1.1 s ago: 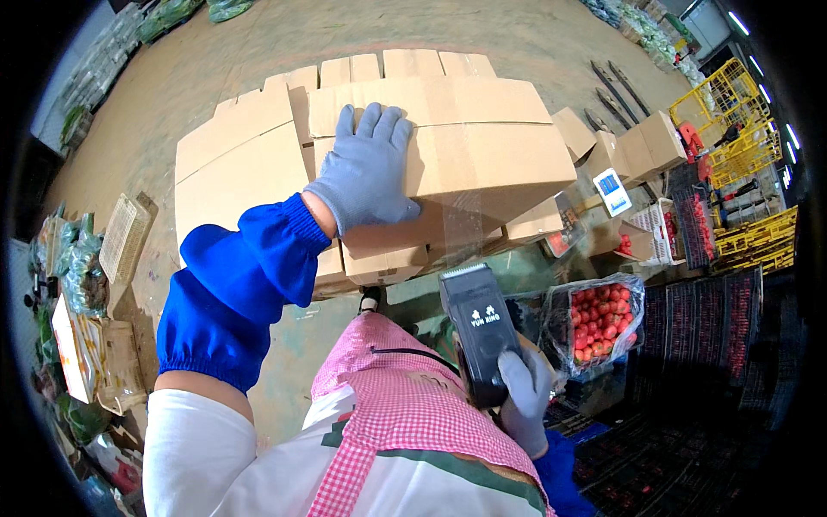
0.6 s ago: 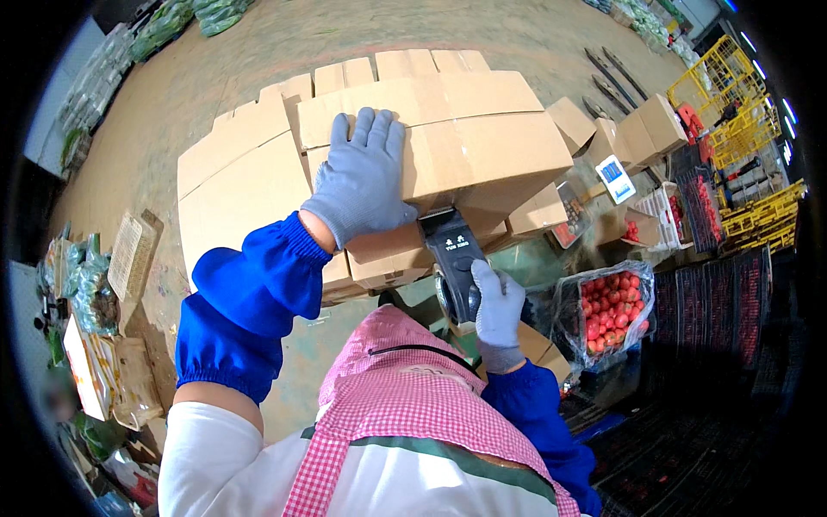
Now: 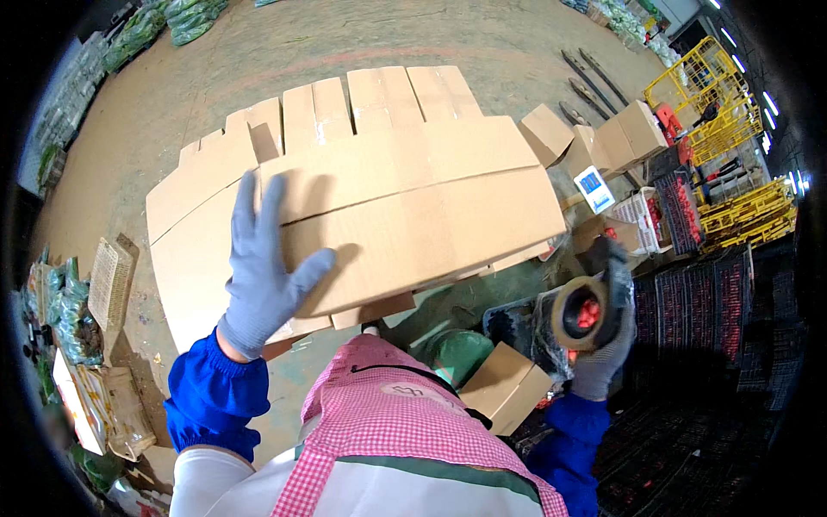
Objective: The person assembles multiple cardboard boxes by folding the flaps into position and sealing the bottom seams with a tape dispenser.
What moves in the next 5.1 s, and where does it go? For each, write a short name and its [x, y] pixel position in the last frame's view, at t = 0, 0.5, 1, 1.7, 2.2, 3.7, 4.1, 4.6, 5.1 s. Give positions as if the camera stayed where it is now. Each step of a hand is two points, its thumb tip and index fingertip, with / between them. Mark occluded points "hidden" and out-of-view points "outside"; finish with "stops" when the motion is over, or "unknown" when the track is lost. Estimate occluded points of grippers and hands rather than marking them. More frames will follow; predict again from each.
brown cardboard box: [407, 213] [432, 194] [427, 202] [427, 202] [422, 211] [443, 215] [440, 213] [420, 197] [441, 218]
black tape dispenser with tape roll: [594, 300] [572, 182] [564, 187] [537, 163] [517, 182] [624, 264] [587, 254] [556, 270] [516, 199]
left hand: [336, 264]/[290, 183] [395, 243]/[409, 219] [402, 201]/[435, 212] [248, 123]/[258, 140] [312, 172]/[313, 193] [434, 230]/[435, 151] [503, 280]/[532, 216] [569, 303]/[542, 272] [334, 59]/[323, 54]
right hand: [619, 310]/[604, 289] [625, 196]/[604, 180] [621, 169]/[573, 171] [588, 137]/[575, 172] [557, 158]/[561, 174] [641, 265]/[641, 263] [591, 245]/[601, 251] [563, 253]/[560, 264] [515, 210]/[519, 209]

